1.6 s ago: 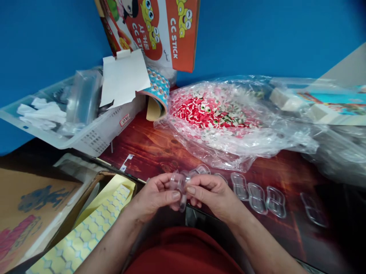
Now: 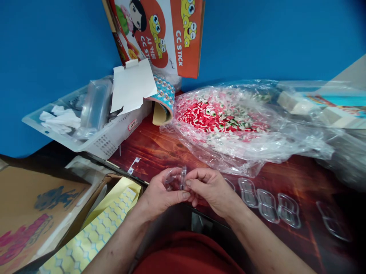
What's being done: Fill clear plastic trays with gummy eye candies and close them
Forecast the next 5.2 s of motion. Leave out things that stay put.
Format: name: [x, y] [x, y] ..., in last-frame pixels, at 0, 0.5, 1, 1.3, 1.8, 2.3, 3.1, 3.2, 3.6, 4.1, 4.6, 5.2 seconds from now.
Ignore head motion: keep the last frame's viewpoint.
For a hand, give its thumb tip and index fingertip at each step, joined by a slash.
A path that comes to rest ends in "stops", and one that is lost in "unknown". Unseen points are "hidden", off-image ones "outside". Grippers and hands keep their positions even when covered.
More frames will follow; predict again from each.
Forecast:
clear plastic tray: [183, 180] [181, 181] [177, 181] [178, 180] [183, 161] [177, 156] stops
clear plastic tray: [174, 181] [174, 182] [170, 181] [169, 180] [152, 165] [153, 156] [172, 180] [171, 182] [173, 183] [156, 168] [159, 152] [159, 152]
left hand: [190, 196]/[183, 173] [184, 194]/[183, 175] [180, 193]/[178, 174] [181, 193]/[177, 174] [159, 160]/[161, 156] [157, 145]/[163, 148] [173, 180]/[175, 166] [173, 184]/[173, 167] [173, 186]/[174, 168] [151, 167]/[152, 168] [112, 130]/[119, 125] [93, 127]/[83, 117]
right hand: [184, 181]/[187, 184] [183, 183]/[186, 188] [180, 184]/[183, 189] [177, 182]/[181, 187] [185, 170]/[184, 174] [177, 158]/[175, 161] [170, 174]/[173, 178] [170, 176]/[174, 181] [171, 177]/[175, 183] [170, 175]/[166, 169] [187, 175]/[181, 167] [194, 194]/[185, 190]

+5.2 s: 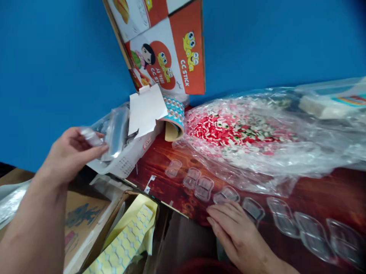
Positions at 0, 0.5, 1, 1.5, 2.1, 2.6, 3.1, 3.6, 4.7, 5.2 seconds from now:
clear plastic tray: hidden hidden hidden hidden [193, 210] [190, 212] [177, 151] [153, 164] stops
clear plastic tray: hidden hidden hidden hidden hidden hidden hidden [153, 195] [157, 173] [157, 173]
clear plastic tray: [93, 138] [216, 223] [202, 212] [192, 214] [185, 208] [181, 206] [157, 195] [142, 190] [157, 200] [168, 212]
left hand: [116, 151]/[108, 143] [217, 224]/[221, 209] [214, 232]/[208, 212] [199, 228]/[200, 213] [193, 218]/[193, 203] [190, 222]/[191, 201] [161, 195]/[164, 186] [149, 194]/[150, 184] [155, 202]/[163, 195] [170, 220]/[175, 205]
right hand: [214, 220]/[204, 214] [220, 207]/[210, 203] [205, 221]/[208, 231] [194, 216]/[200, 228] [193, 209]/[199, 220] [187, 210]/[191, 217] [175, 169]/[175, 171] [149, 192]/[152, 193] [162, 201]/[163, 208] [167, 213]/[174, 222]

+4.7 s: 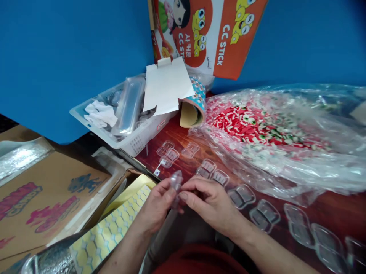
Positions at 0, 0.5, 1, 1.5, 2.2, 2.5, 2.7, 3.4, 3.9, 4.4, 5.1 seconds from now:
clear plastic tray: hidden hidden hidden [194, 206] [195, 199] [179, 169] [184, 170] stops
clear plastic tray: hidden hidden hidden hidden hidden hidden hidden [211, 218] [198, 187] stops
clear plastic tray: [176, 186] [190, 203] [191, 202] [191, 206] [182, 198] [157, 184] [173, 190] [205, 213] [180, 195] [158, 161] [166, 146]
left hand: [174, 189]/[180, 182] [192, 212]/[193, 195] [200, 217]/[197, 204] [199, 218]/[201, 207] [185, 200]/[185, 190] [164, 186]/[161, 177] [180, 202]/[175, 184] [211, 225]/[209, 210] [186, 194]/[181, 185] [166, 162]/[162, 157] [169, 149]/[168, 147]
right hand: [184, 190]/[182, 196] [192, 204]/[196, 214] [194, 207]/[197, 218] [197, 203]/[200, 213] [201, 195]/[201, 202] [187, 177]/[188, 183] [187, 192]/[185, 196] [214, 215]/[215, 225] [207, 198]/[206, 199] [190, 160]/[188, 163] [186, 154]/[184, 156]

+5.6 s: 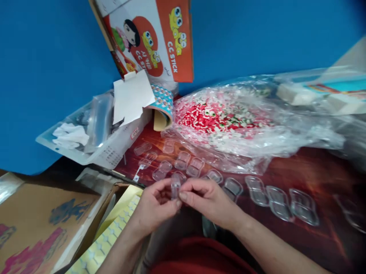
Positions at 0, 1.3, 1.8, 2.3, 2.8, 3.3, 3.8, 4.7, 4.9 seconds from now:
clear plastic tray: [178, 189] [315, 268] outside [360, 245] outside outside [316, 228] stops
clear plastic tray: [175, 189] [281, 253] [300, 264] [287, 258] outside [305, 233] stops
clear plastic tray: [280, 203] [280, 203] [280, 203] [280, 203] [280, 203] [280, 203] [280, 203] [281, 187] [284, 184]
clear plastic tray: [304, 207] [304, 207] [304, 207] [304, 207] [304, 207] hidden hidden [310, 191] [300, 183]
left hand: [183, 200]/[180, 181] outside/[290, 249] outside/[311, 268] [313, 272]/[293, 248] outside/[338, 262] [325, 217]/[314, 207] [312, 243]/[298, 231] [311, 215]/[297, 201] [333, 234]/[313, 220]
right hand: [181, 195]/[178, 203] outside outside outside outside/[362, 265] outside [357, 211]/[349, 201] [345, 195]/[333, 193] [322, 189]/[314, 189]

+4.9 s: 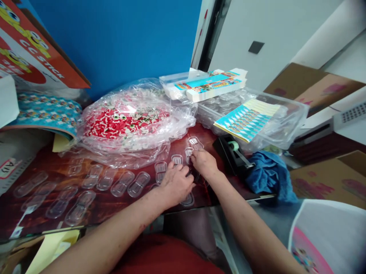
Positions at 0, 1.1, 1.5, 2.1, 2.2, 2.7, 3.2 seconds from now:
clear plastic tray: hidden hidden hidden hidden hidden [157, 201] [155, 218]
left hand: [193, 184]/[188, 180] outside unknown

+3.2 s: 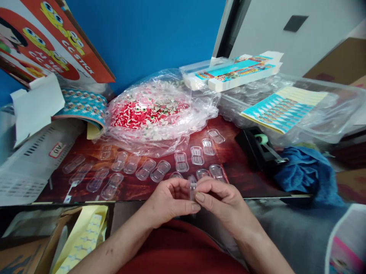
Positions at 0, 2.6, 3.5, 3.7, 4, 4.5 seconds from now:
clear plastic tray: [193, 192] [230, 181] stops
stack of clear plastic trays: hidden outside [137, 185] [135, 186] [137, 190] [148, 191]
left hand: [201, 208]/[195, 189] outside [136, 199]/[145, 184] [139, 198]/[143, 183] [151, 207]/[147, 186] [156, 207]/[152, 190]
right hand: [195, 193]/[195, 200] [196, 186]/[193, 177] [140, 184]/[141, 188] [145, 186]/[142, 188] [144, 196]/[140, 202] [149, 198]/[148, 205]

